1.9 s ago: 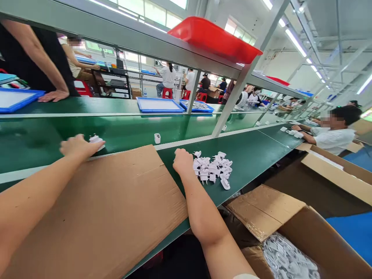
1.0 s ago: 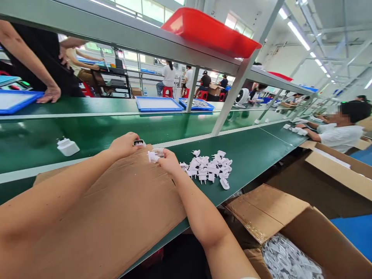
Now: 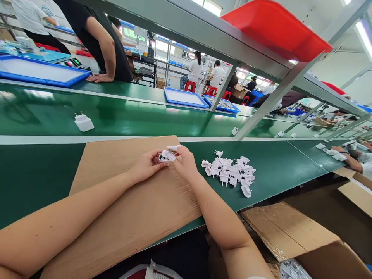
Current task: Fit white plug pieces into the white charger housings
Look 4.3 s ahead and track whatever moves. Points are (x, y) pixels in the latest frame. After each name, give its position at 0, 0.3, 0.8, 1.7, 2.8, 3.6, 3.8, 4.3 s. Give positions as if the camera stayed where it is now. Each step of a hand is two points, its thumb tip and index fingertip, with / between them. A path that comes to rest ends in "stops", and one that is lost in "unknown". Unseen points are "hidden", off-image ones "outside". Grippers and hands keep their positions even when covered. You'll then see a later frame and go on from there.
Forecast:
white charger housing: (163, 159) (163, 158) (168, 161) (133, 123) (102, 114) stops
left hand: (168, 163)/(166, 154) (168, 162)/(166, 154) (165, 162)/(155, 165) (138, 126)/(126, 118) (167, 161)/(170, 158) (165, 161)/(168, 156) stops
right hand: (172, 156)/(166, 149) (170, 159)/(161, 154) (168, 159)/(161, 155) (163, 166)/(162, 162) (164, 167)/(157, 147) (165, 169)/(157, 147) (167, 171)/(158, 153) (171, 167)/(166, 152)

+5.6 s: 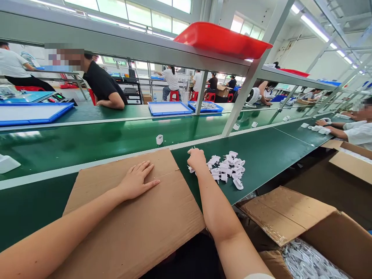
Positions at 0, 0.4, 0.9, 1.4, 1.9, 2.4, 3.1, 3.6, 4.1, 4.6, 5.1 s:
white charger housing: (159, 139) (159, 139) (150, 142) (142, 174) (133, 171) (136, 172) (140, 174) (145, 161) (128, 155) (103, 146) (103, 146)
white plug piece: (191, 168) (183, 154) (176, 156) (162, 169) (152, 170) (150, 169) hidden hidden hidden hidden hidden
white plug piece: hidden hidden hidden hidden (176, 164) (176, 164) (176, 164) (174, 165) (164, 166) (158, 167) (158, 162)
left hand: (157, 179)/(153, 166) (149, 150)/(147, 142) (151, 146)/(150, 144) (154, 177)/(148, 172) (152, 175)/(151, 165) (151, 176)/(149, 178) (144, 170)/(147, 164) (148, 163)/(144, 159) unknown
right hand: (191, 160)/(187, 154) (183, 152)/(180, 150) (169, 148)/(174, 154) (159, 171)/(160, 165) (156, 171)/(148, 169) (156, 173)/(147, 170) (157, 174)/(147, 166) (178, 168)/(173, 163) (165, 169)/(160, 163) (155, 168)/(155, 165) (153, 162)/(157, 160)

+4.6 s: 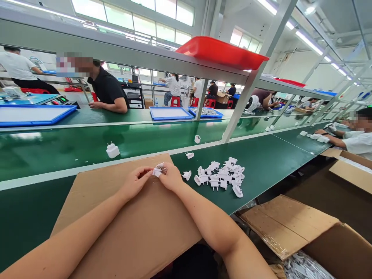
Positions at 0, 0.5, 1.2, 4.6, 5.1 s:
right hand: (154, 173)/(154, 170) (153, 167)/(157, 165) (151, 169)/(155, 166) (145, 178)/(153, 169) (158, 172)/(157, 169)

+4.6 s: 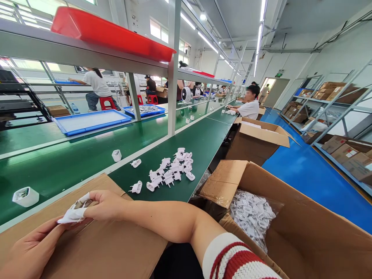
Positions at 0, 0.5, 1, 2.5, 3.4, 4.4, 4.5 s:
white charger housing: (26, 197) (26, 197) hidden (62, 234) hidden hidden hidden
white plug piece: (73, 216) (91, 203) (92, 203) (73, 224) hidden hidden hidden
white plug piece: (137, 187) (137, 187) (137, 187) (137, 187) (127, 174) (97, 203) (93, 199)
right hand: (60, 231)/(77, 210) (89, 208)/(87, 204) (83, 208)/(87, 202) (89, 219)/(67, 228) (130, 174)/(126, 169) (103, 204)/(94, 200) (99, 201)/(93, 197)

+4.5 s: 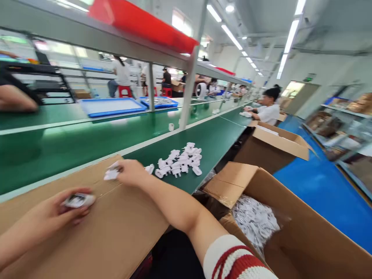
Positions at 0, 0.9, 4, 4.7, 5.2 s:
white charger housing: hidden (56, 203) hidden outside outside
white charger housing: (171, 126) (171, 126) hidden (102, 188) (113, 184)
white plug piece: (149, 169) (149, 169) hidden (112, 174) (104, 175)
right hand: (115, 176)/(110, 172) (100, 182)/(103, 174) unknown

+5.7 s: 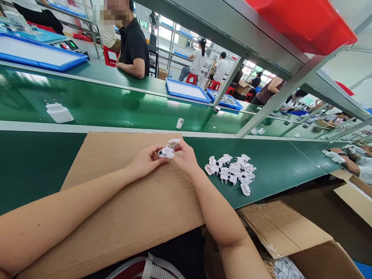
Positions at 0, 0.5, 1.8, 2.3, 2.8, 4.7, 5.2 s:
white charger housing: (164, 155) (164, 155) hidden hidden (121, 116) hidden hidden
white charger housing: (180, 123) (180, 123) (180, 123) (163, 133) (144, 145) hidden hidden
right hand: (167, 152)/(166, 144) (171, 156)/(161, 150) (199, 152)/(206, 144) (187, 147)/(189, 134) (178, 150)/(176, 141) (192, 148)/(194, 144) (172, 154)/(180, 152)

